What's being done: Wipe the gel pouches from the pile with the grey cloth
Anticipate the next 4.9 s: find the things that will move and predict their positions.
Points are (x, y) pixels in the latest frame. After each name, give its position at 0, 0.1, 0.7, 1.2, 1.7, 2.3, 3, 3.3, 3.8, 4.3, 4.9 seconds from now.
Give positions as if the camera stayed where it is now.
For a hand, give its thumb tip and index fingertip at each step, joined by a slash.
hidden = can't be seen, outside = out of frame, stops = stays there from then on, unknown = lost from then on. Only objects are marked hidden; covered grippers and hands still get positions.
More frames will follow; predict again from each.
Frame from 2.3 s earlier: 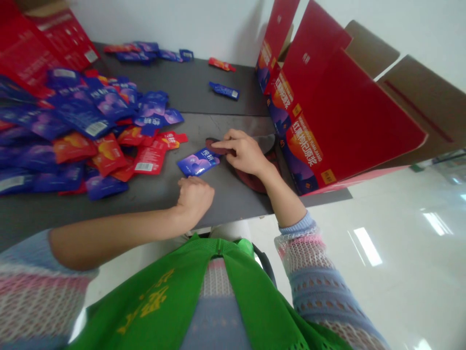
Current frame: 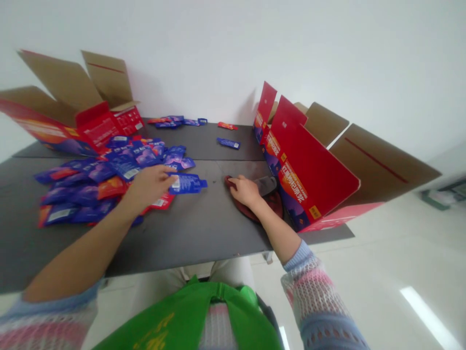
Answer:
grey and brown cloth: (262, 194) (261, 195) (260, 194) (261, 194) (259, 194) (257, 196) (259, 186) (256, 191) (253, 186) (246, 193) (263, 193)
blue gel pouch: (186, 184) (162, 166) (136, 168) hidden hidden hidden hidden hidden hidden hidden hidden
blue gel pouch: (228, 143) (228, 143) (228, 143) (228, 143) (228, 143) (227, 144) (216, 194) (223, 207) (219, 197) (210, 192) (212, 192)
left hand: (179, 179)/(176, 174) (144, 161)/(142, 156) (136, 160)/(126, 165) (122, 137)/(114, 140) (208, 141)/(204, 137) (224, 150)/(223, 145) (222, 180)/(222, 184) (219, 192)/(219, 185) (207, 204)/(221, 202) (205, 210)/(206, 209) (203, 209)/(206, 203)
right hand: (231, 187)/(229, 182) (231, 187)/(229, 182) (233, 186)/(231, 179) (233, 187)/(234, 182) (228, 185)/(231, 180) (227, 189)/(230, 183) (236, 178)/(235, 174) (225, 181)/(229, 174) (232, 175)/(238, 171) (209, 202)/(204, 190) (236, 179)/(234, 178)

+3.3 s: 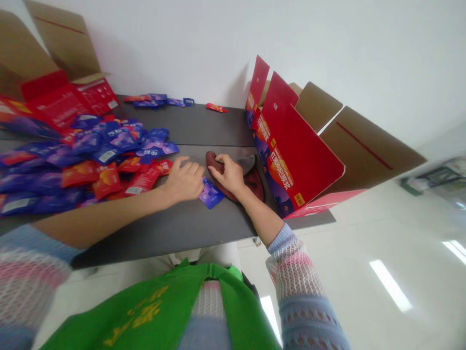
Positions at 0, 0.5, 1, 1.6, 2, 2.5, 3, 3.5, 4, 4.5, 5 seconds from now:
grey and brown cloth: (244, 177) (241, 172) (234, 180) (252, 179) (233, 184) (240, 182) (241, 182) (228, 179) (244, 179) (227, 177) (232, 178)
blue gel pouch: (210, 193) (205, 184) (196, 179) (198, 178) (194, 178) (193, 180) (195, 178) (191, 178) (195, 179) (190, 178) (190, 180)
left hand: (205, 178)/(205, 171) (193, 190)/(208, 188) (191, 197)/(193, 196) (188, 196)/(192, 189) (190, 198)/(193, 192) (189, 198)/(194, 189) (189, 199)/(192, 191) (189, 198)/(191, 190) (189, 199)/(191, 192) stops
right hand: (212, 167)/(216, 160) (219, 160)/(225, 156) (195, 189)/(189, 177) (224, 165)/(223, 164) (199, 179)/(200, 174) (209, 171)/(210, 172) (217, 164)/(216, 160) (189, 183)/(189, 181) (213, 167)/(215, 171) (190, 185)/(189, 177) (194, 178)/(195, 178)

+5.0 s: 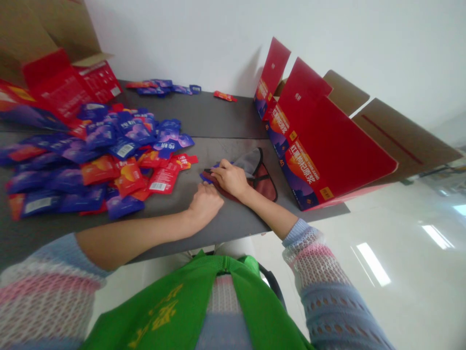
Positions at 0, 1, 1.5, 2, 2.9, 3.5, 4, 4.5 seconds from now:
grey and brown cloth: (250, 173) (249, 169) (268, 176) (266, 178) (266, 165) (253, 168) (267, 174) (255, 169)
right hand: (213, 174)/(212, 173) (207, 178)/(204, 176) (235, 163)/(233, 167) (227, 164)/(224, 161) (240, 173)/(227, 176) (211, 186)/(204, 178) (234, 159)/(237, 161) (224, 160)/(225, 156)

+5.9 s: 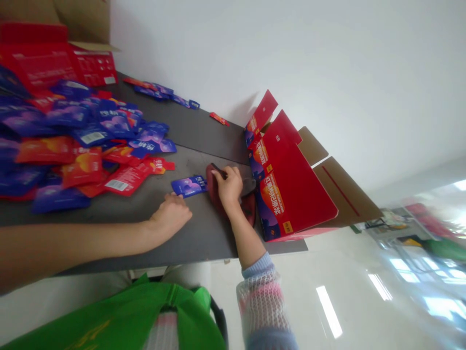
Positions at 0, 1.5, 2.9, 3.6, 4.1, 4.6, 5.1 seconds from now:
grey and brown cloth: (237, 191) (221, 182) (237, 185) (222, 183) (240, 183) (236, 183) (211, 177)
blue gel pouch: (189, 186) (179, 188) (194, 176) (177, 193) (187, 188) (187, 186) (172, 188)
left hand: (177, 204)/(177, 205) (176, 204)/(175, 206) (184, 182)/(177, 181) (180, 184)/(183, 186) (179, 182)/(185, 187) (183, 175)/(186, 184) (181, 182)/(180, 183)
right hand: (214, 169)/(218, 172) (190, 185)/(181, 176) (225, 172)/(222, 164) (182, 195)/(177, 179) (217, 180)/(208, 176) (209, 184)/(201, 174) (184, 198)/(170, 197)

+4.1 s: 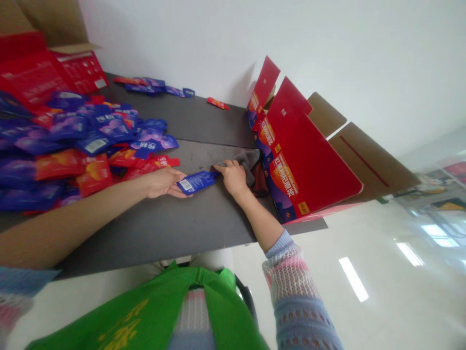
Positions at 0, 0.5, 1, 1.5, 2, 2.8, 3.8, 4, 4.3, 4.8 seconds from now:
grey and brown cloth: (248, 169) (243, 170) (217, 167) (240, 160) (221, 168) (245, 169) (244, 174) (233, 175) (244, 170) (243, 169)
blue gel pouch: (195, 182) (195, 180) (180, 184) (195, 179) (191, 191) (197, 181) stops
left hand: (186, 178)/(193, 181) (189, 169)/(193, 178) (187, 177)/(187, 177) (184, 186)/(193, 181) (187, 187)/(195, 182) stops
right hand: (223, 170)/(214, 167) (217, 175)/(206, 166) (194, 192)/(180, 192) (228, 170)/(217, 171) (191, 191)/(186, 185) (224, 168)/(213, 163) (214, 173)/(203, 169) (196, 192)/(186, 192) (213, 176)/(202, 175) (223, 171)/(206, 166)

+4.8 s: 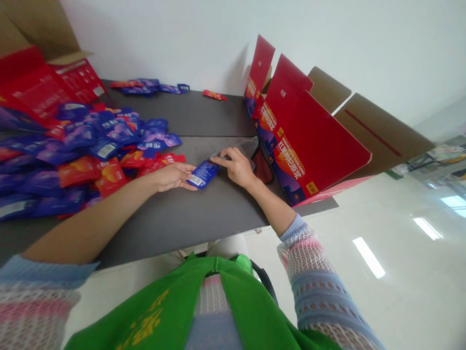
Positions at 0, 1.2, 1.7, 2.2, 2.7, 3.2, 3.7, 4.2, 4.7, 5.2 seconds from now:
grey and brown cloth: (248, 157) (230, 163) (238, 158) (253, 154) (235, 160) (245, 158) (253, 155) (231, 156) (251, 153) (252, 153)
blue gel pouch: (203, 174) (196, 173) (200, 173) (203, 171) (200, 179) (202, 175) (205, 172) (201, 178) (205, 172) (15, 108)
left hand: (196, 178)/(202, 173) (194, 178)/(202, 171) (196, 177)/(203, 172) (196, 177)/(201, 173) (197, 178)/(202, 174) (199, 177)/(203, 174) (209, 183)/(202, 174) (211, 183)/(203, 175) (208, 183)/(201, 174) (11, 125)/(3, 118)
right hand: (228, 161)/(211, 159) (202, 190)/(191, 191) (213, 181)/(199, 184) (230, 162)/(218, 162) (213, 173)/(198, 166) (216, 167)/(205, 166) (237, 157)/(222, 154) (211, 170)/(195, 168) (230, 159)/(219, 154) (235, 158)/(225, 153)

